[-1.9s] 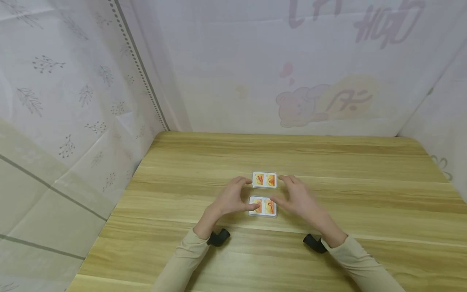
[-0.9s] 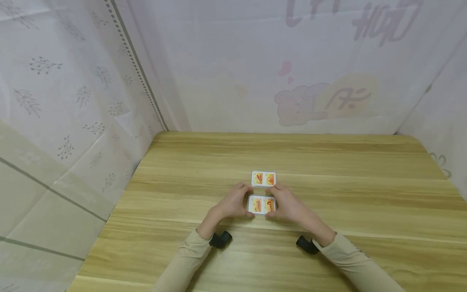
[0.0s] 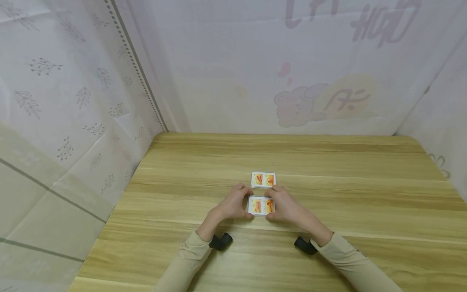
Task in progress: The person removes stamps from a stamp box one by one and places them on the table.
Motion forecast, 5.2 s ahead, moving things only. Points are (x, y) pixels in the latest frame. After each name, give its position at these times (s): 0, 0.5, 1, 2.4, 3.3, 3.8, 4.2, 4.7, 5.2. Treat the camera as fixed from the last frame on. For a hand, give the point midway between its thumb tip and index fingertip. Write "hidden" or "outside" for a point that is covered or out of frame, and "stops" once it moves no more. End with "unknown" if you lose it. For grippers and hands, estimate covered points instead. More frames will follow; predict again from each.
clear plastic box lid: (261, 205) (261, 205) (262, 205) (296, 200) (319, 203) (332, 203) (341, 204) (345, 205) (346, 207)
right hand: (260, 209) (260, 207) (268, 203) (297, 201) (320, 205) (332, 206) (341, 207) (345, 208) (347, 210)

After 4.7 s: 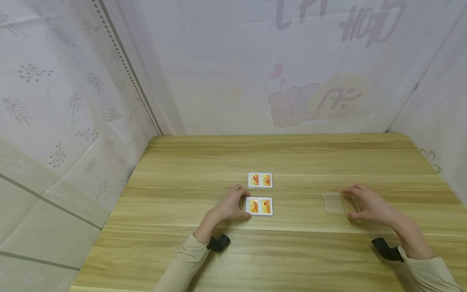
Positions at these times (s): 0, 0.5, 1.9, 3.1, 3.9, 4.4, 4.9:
right hand: (341, 206) (342, 208) (334, 203) (302, 195) (288, 194) (279, 197) (271, 198)

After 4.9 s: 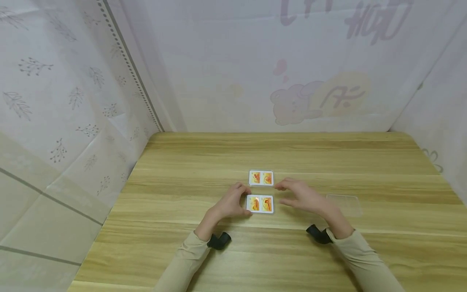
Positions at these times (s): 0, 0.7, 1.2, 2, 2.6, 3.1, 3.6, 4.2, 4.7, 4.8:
right hand: (272, 196) (264, 201) (261, 202) (261, 202) (261, 201) (262, 201) (264, 202) (265, 198) stops

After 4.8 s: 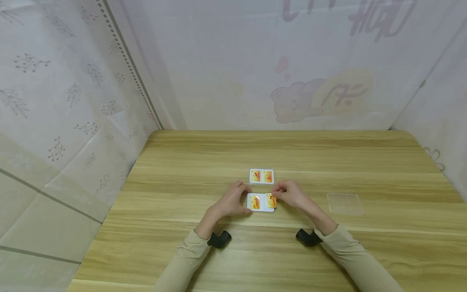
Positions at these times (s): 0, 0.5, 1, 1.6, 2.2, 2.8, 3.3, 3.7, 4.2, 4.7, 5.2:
yellow and red stamp: (271, 200) (273, 200) (278, 198) (284, 198) (295, 197) (301, 198) (308, 201) stops
right hand: (267, 196) (270, 194) (275, 194) (281, 193) (292, 192) (298, 193) (304, 196) (306, 197) (306, 198) (307, 199) (305, 196)

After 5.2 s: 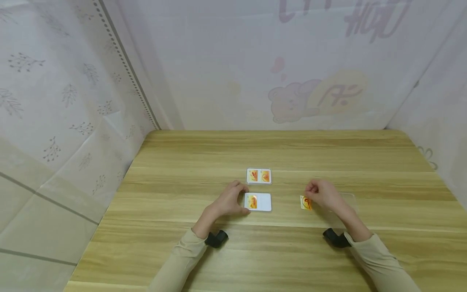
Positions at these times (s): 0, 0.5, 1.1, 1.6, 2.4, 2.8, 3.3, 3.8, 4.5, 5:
right hand: (302, 195) (293, 193) (280, 192) (271, 192) (253, 195) (248, 198) stops

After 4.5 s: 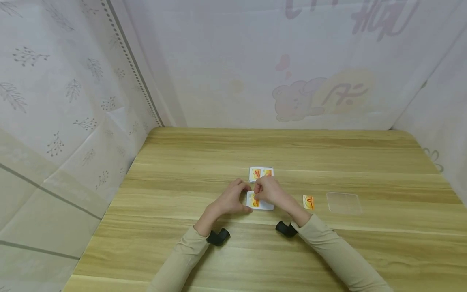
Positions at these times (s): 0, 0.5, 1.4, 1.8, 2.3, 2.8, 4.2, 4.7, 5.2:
yellow and orange stamp: (255, 200) (255, 199) (256, 196) (260, 195) (266, 194) (273, 195) (289, 198) stops
right hand: (250, 197) (251, 196) (254, 193) (257, 192) (262, 190) (270, 190) (286, 193) stops

